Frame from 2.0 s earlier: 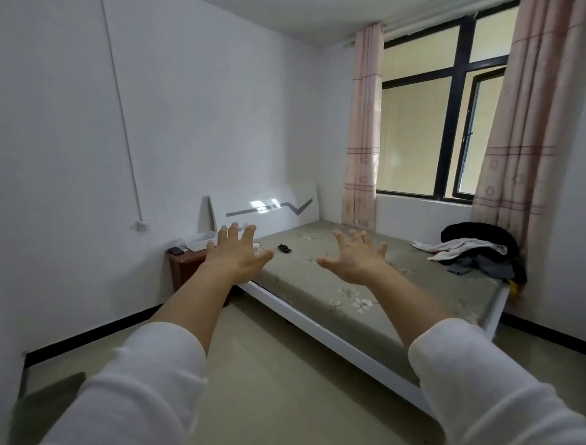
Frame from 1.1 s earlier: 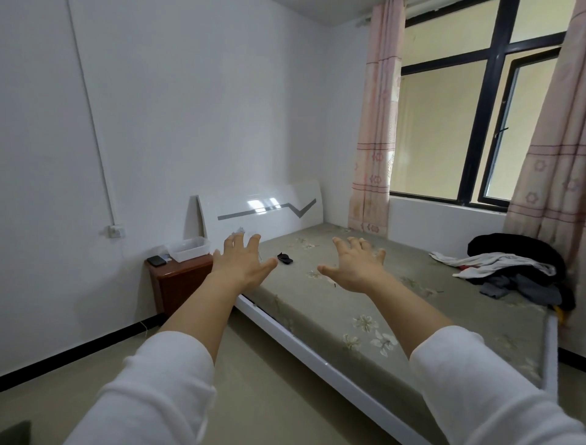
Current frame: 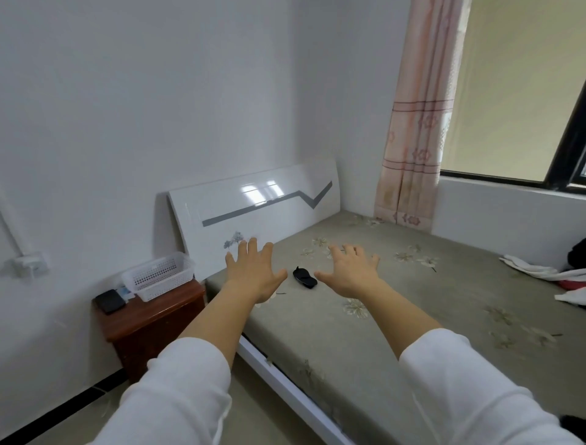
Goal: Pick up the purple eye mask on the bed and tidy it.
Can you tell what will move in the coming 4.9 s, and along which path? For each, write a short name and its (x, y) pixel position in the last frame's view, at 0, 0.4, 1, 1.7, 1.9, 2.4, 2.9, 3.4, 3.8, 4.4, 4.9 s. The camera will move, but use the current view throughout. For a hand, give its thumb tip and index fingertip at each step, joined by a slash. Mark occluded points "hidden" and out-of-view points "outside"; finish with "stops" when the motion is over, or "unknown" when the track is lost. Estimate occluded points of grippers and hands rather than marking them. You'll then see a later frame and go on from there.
purple eye mask with black back: (305, 277) (305, 277) (305, 277) (305, 277) (304, 276) (296, 259) (287, 240) (292, 231) (287, 234) (286, 229) (273, 222)
left hand: (285, 265)/(271, 239) (292, 229)/(282, 216) (289, 240)/(283, 237) (295, 277)/(297, 272) (298, 275)/(299, 275) (291, 259)/(290, 257) (279, 237)/(273, 236) (281, 234)/(280, 244) (281, 234)/(283, 233) (283, 226)/(285, 226) (267, 217)/(269, 218)
right hand: (316, 269)/(331, 246) (313, 230)/(322, 215) (302, 243)/(311, 239) (304, 282)/(311, 278) (307, 281)/(310, 282) (299, 261)/(297, 261) (298, 239)/(292, 237) (302, 228)/(297, 226) (293, 231)/(286, 228) (293, 223)/(291, 223) (299, 217)/(296, 217)

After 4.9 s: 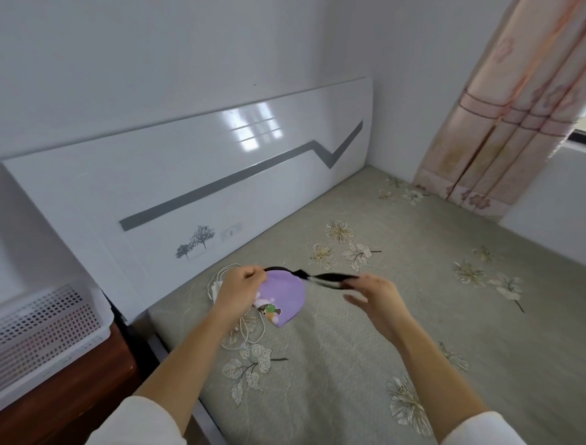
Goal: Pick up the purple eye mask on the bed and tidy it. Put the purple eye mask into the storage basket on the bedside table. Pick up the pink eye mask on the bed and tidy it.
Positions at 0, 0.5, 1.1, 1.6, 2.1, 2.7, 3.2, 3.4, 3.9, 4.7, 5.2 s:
purple eye mask with black back: (280, 296) (293, 292) (316, 264) (281, 279) (218, 313) (13, 352) outside outside outside hidden hidden
left hand: (265, 274)/(269, 281) (273, 276)/(284, 271) (264, 268)/(272, 269) (298, 313)/(294, 304) (195, 324)/(201, 322) outside/(5, 357) outside outside outside outside outside
right hand: (349, 282)/(341, 284) (365, 262)/(359, 268) (319, 275)/(319, 278) (284, 292)/(280, 297) (232, 317)/(244, 316) (49, 346)/(57, 342) (19, 352)/(14, 349) (12, 359)/(8, 356) (11, 353)/(27, 344) outside outside

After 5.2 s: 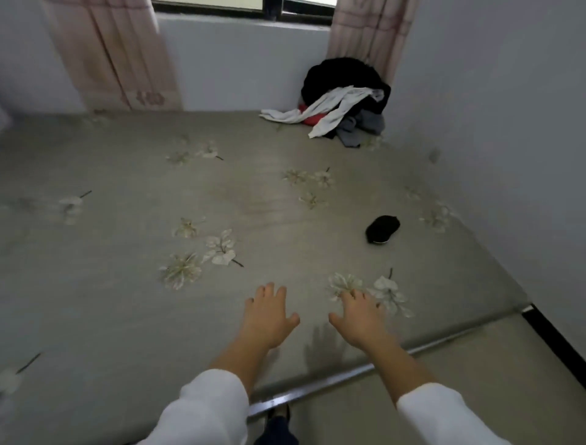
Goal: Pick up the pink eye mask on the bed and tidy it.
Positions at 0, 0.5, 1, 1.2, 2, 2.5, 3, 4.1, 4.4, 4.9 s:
pink eye mask with black back: (383, 229) (383, 229) (383, 229) (383, 229) (379, 220) (376, 235) (303, 313) outside outside outside
left hand: (298, 310)/(283, 285) (343, 247)/(330, 235) (362, 235)/(346, 228) (364, 242)/(345, 233) (369, 228)/(354, 228) (363, 233)/(367, 236) (275, 313)/(282, 308) outside outside outside
right hand: (329, 310)/(341, 292) (375, 246)/(381, 236) (388, 230)/(391, 225) (388, 225)/(393, 218) (385, 212)/(381, 208) (380, 217)/(385, 214) (320, 298)/(307, 300) outside outside unknown

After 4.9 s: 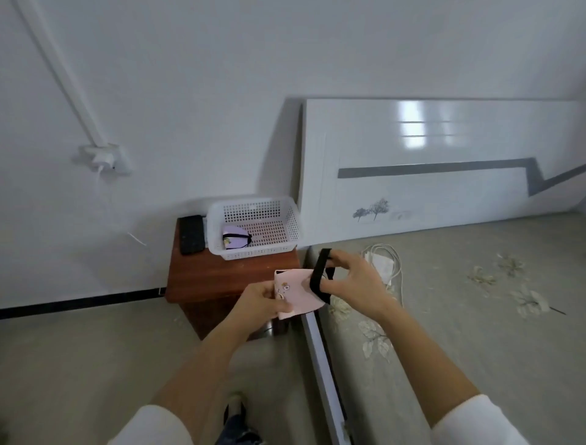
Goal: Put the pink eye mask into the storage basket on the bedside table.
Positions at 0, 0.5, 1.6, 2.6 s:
pink eye mask with black back: (299, 292) (270, 240) (277, 210) (263, 234)
left hand: (293, 308)/(299, 291) (259, 210)/(263, 219) (266, 203)/(262, 205) (241, 244)/(206, 236)
right hand: (309, 279)/(312, 264) (269, 229)/(269, 220) (284, 200)/(285, 206) (278, 231)/(272, 230)

